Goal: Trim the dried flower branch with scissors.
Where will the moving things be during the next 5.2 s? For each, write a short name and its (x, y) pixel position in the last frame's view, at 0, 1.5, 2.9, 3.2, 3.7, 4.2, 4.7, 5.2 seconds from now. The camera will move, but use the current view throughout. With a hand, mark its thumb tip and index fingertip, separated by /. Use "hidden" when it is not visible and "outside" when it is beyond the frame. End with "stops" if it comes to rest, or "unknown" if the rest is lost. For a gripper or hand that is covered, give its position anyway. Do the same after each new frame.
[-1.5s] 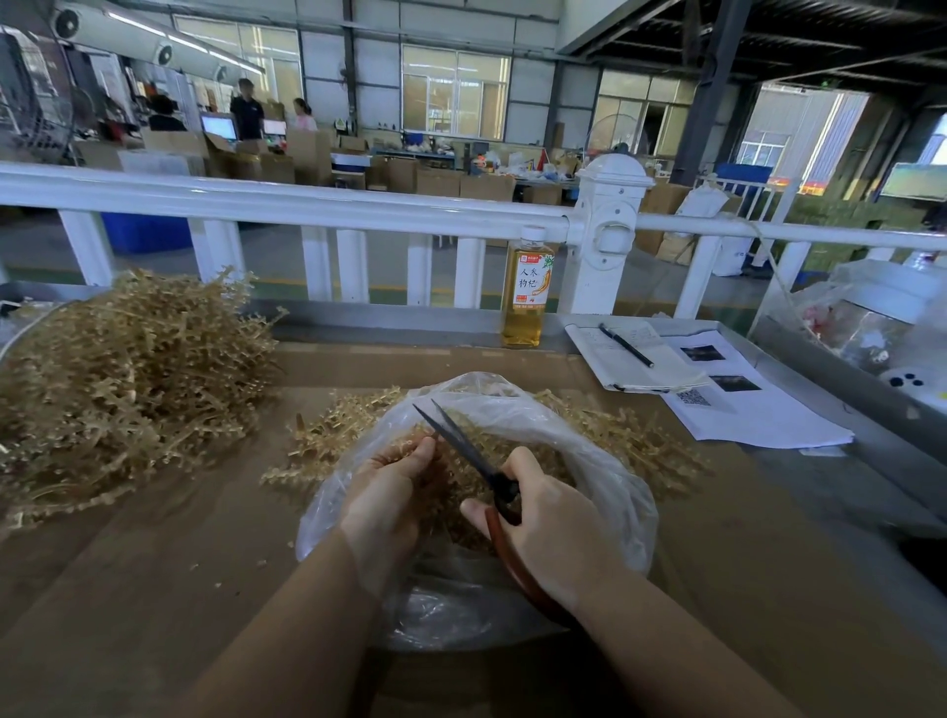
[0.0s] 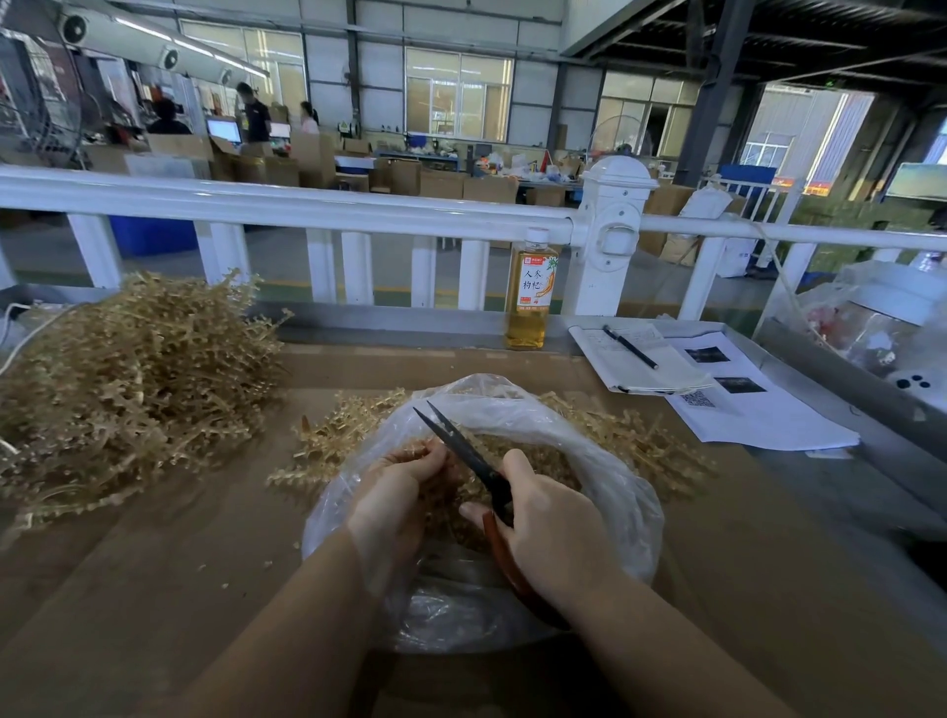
small golden flower sprig: (448, 459) (461, 468) (466, 466) (464, 467) (454, 438) stops
left hand: (451, 452)/(463, 456) (458, 466)/(470, 469) (463, 484)/(468, 452) (465, 483)/(468, 449) (457, 471)/(453, 427) (455, 462)/(447, 422) (460, 470)/(454, 430) (459, 467)/(455, 429)

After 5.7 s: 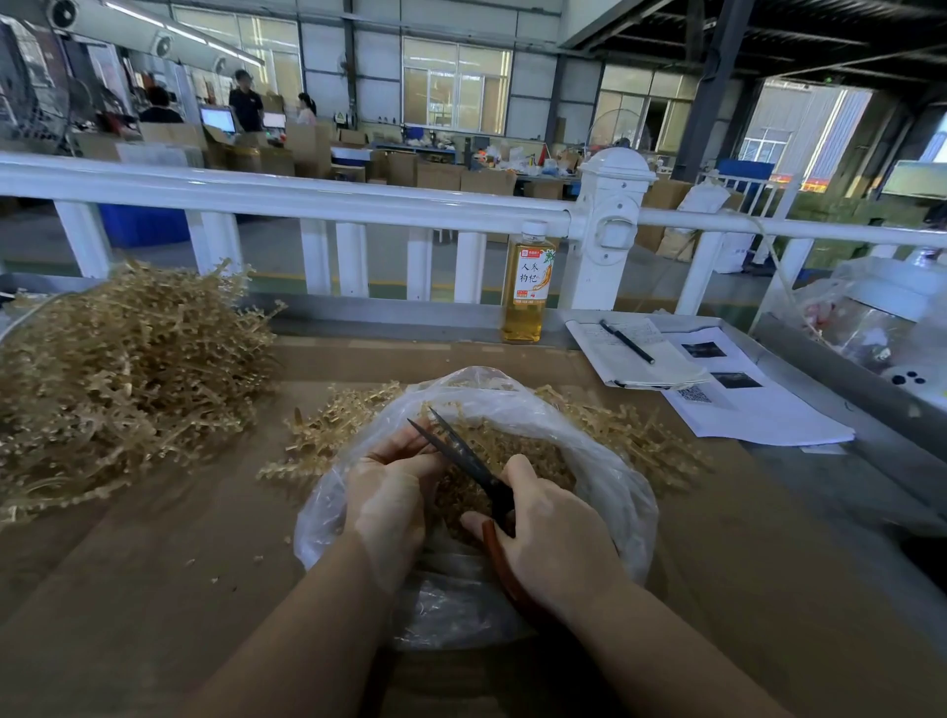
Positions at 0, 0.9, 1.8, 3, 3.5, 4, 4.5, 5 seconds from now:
left hand: (451, 461)/(445, 426) (457, 466)/(449, 432) (460, 471)/(454, 437) (460, 475)/(456, 441) (449, 467)/(448, 435) (438, 447)/(424, 443) (438, 451)/(429, 443) (445, 447)/(431, 447)
right hand: (456, 508)/(497, 487) (460, 504)/(493, 487) (455, 504)/(492, 485) (460, 506)/(498, 492) (462, 506)/(503, 492) (465, 505)/(506, 491) (459, 502)/(489, 473) (467, 495)/(494, 467)

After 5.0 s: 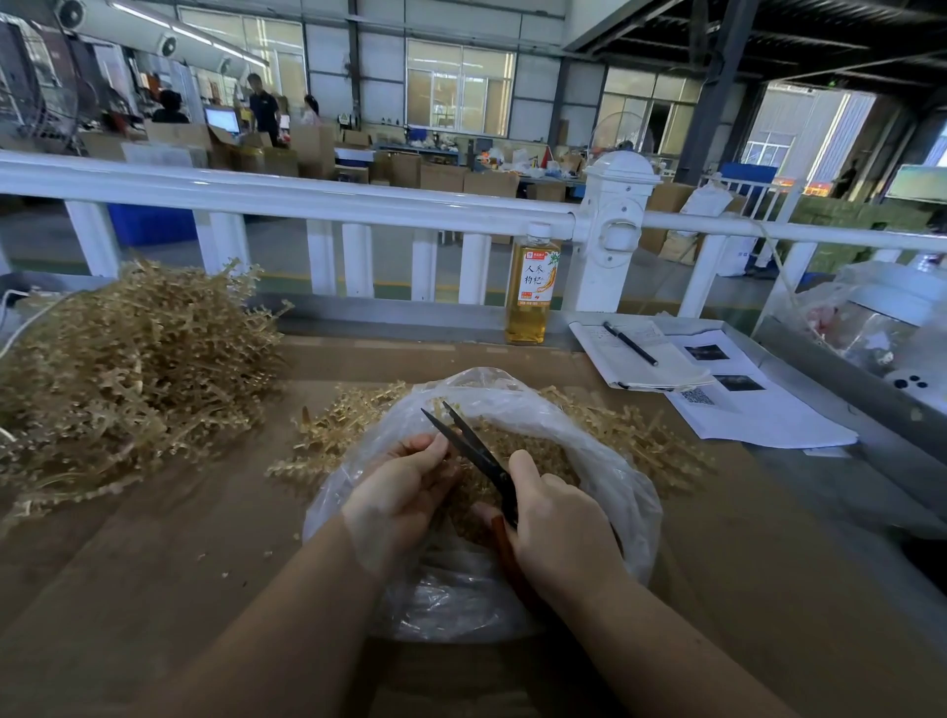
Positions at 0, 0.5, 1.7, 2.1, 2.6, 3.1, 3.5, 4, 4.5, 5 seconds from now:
left hand: (451, 446)/(438, 445) (455, 447)/(440, 443) (452, 448)/(450, 442) (454, 447)/(461, 443) (436, 430)/(454, 428) (431, 425)/(443, 426) (433, 435)/(431, 434) (438, 444)/(412, 435) (442, 448)/(424, 440) (440, 450)/(421, 444)
right hand: (473, 493)/(500, 466) (475, 490)/(503, 475) (478, 497)/(507, 473) (469, 489)/(499, 468) (467, 496)/(494, 468) (468, 501)/(500, 476) (467, 502)/(504, 492) (468, 500)/(499, 480) (467, 495)/(496, 458) (471, 490)/(494, 449)

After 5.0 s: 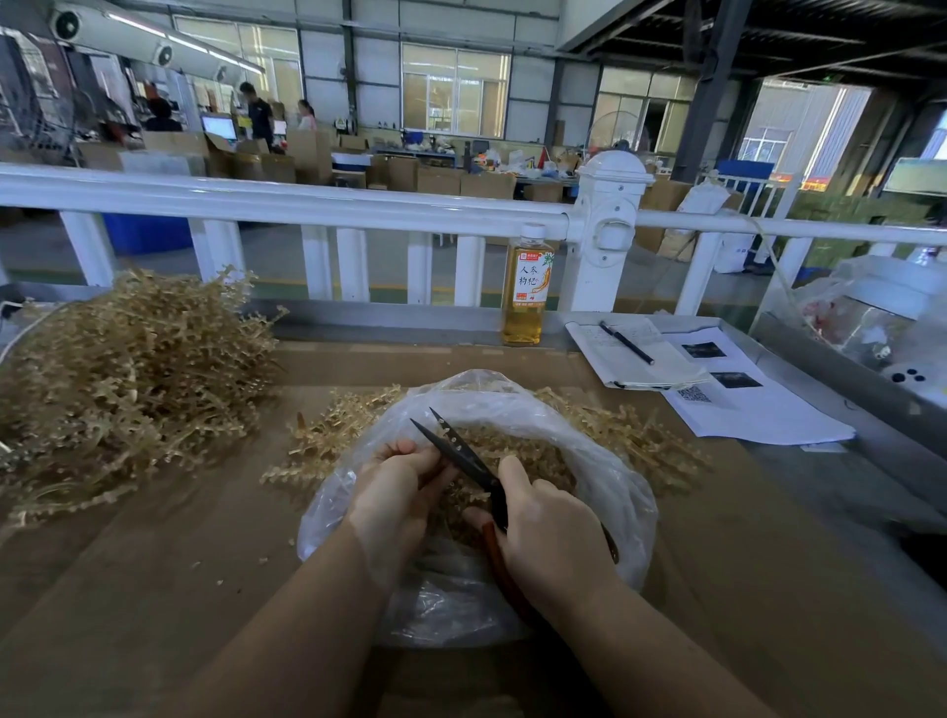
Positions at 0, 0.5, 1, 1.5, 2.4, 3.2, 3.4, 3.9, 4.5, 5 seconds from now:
red-handled scissors: (496, 489) (499, 489) (501, 488) (504, 491) (503, 487) (518, 448) (525, 440) (511, 421) (551, 385) (578, 410)
golden dried flower branch: hidden hidden hidden hidden hidden (410, 378) (402, 383) (490, 416) (486, 421) (499, 434)
left hand: (436, 453)/(416, 447) (439, 447)/(429, 439) (446, 444)/(437, 439) (450, 454)/(437, 446) (449, 454)/(438, 447) (380, 370)/(377, 353) (362, 360)/(359, 347) (482, 423)/(495, 407) (497, 425)/(448, 360) (477, 450)/(482, 415)
right hand: (466, 492)/(488, 451) (469, 489)/(493, 451) (465, 491)/(494, 465) (472, 490)/(495, 470) (491, 485)/(499, 478) (501, 454)/(506, 442) (518, 442)/(521, 432) (485, 427)/(495, 404) (524, 420)/(534, 380) (533, 428)/(548, 406)

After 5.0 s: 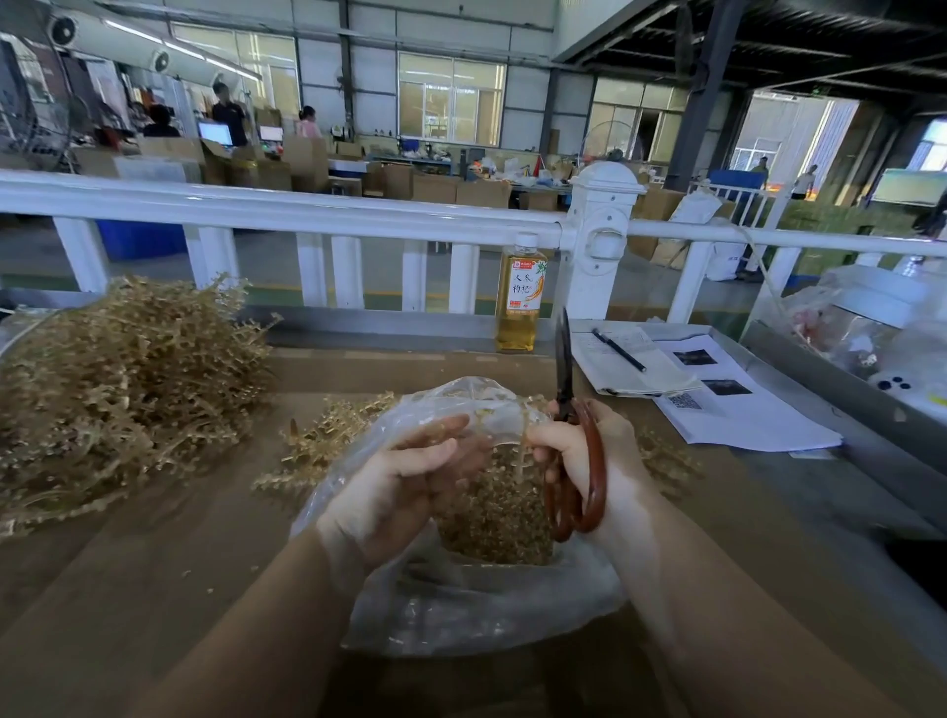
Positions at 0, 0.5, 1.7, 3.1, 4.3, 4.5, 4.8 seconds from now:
red-handled scissors: (570, 417) (524, 438) (511, 492) (512, 503) stops
golden dried flower branch: (491, 441) (460, 460) (421, 459) stops
left hand: (469, 457)/(474, 422) (497, 494)/(498, 470) (455, 465)/(432, 450) (436, 463)/(419, 444) (445, 463)/(421, 450) (441, 464)/(425, 445) (446, 462)/(427, 444)
right hand: (525, 435)/(540, 414) (507, 473)/(509, 441) (473, 511)/(503, 488) (470, 521)/(505, 495) stops

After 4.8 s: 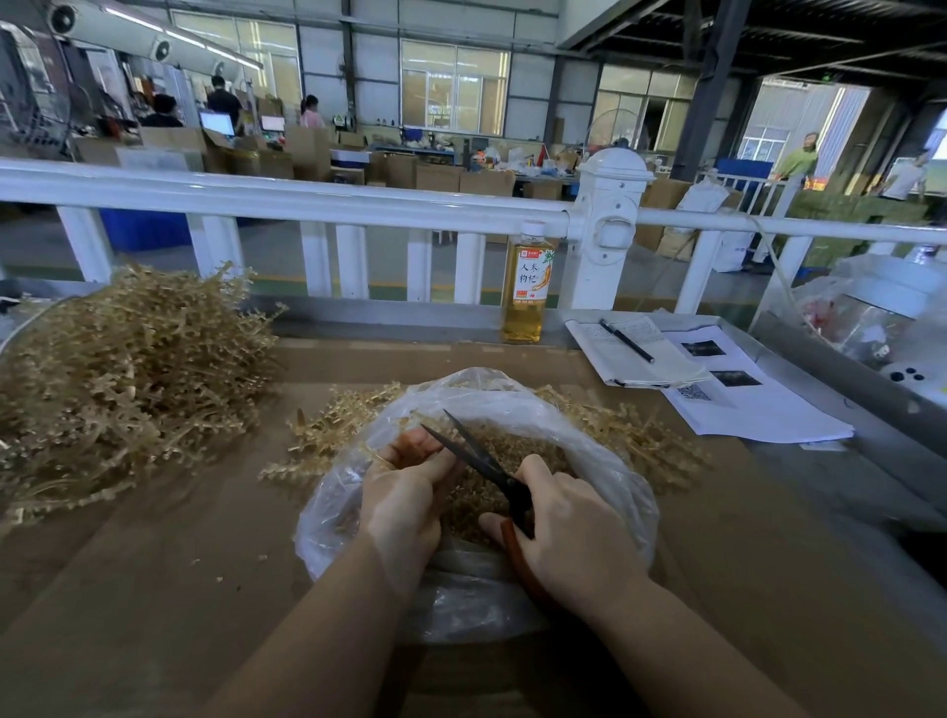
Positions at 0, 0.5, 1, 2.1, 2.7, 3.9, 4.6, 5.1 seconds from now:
right hand: (476, 512)/(512, 485) (472, 506)/(512, 489) (469, 502)/(511, 487) (467, 494)/(505, 477) (467, 501)/(501, 478) (468, 502)/(506, 488) (467, 511)/(505, 492) (470, 504)/(509, 488)

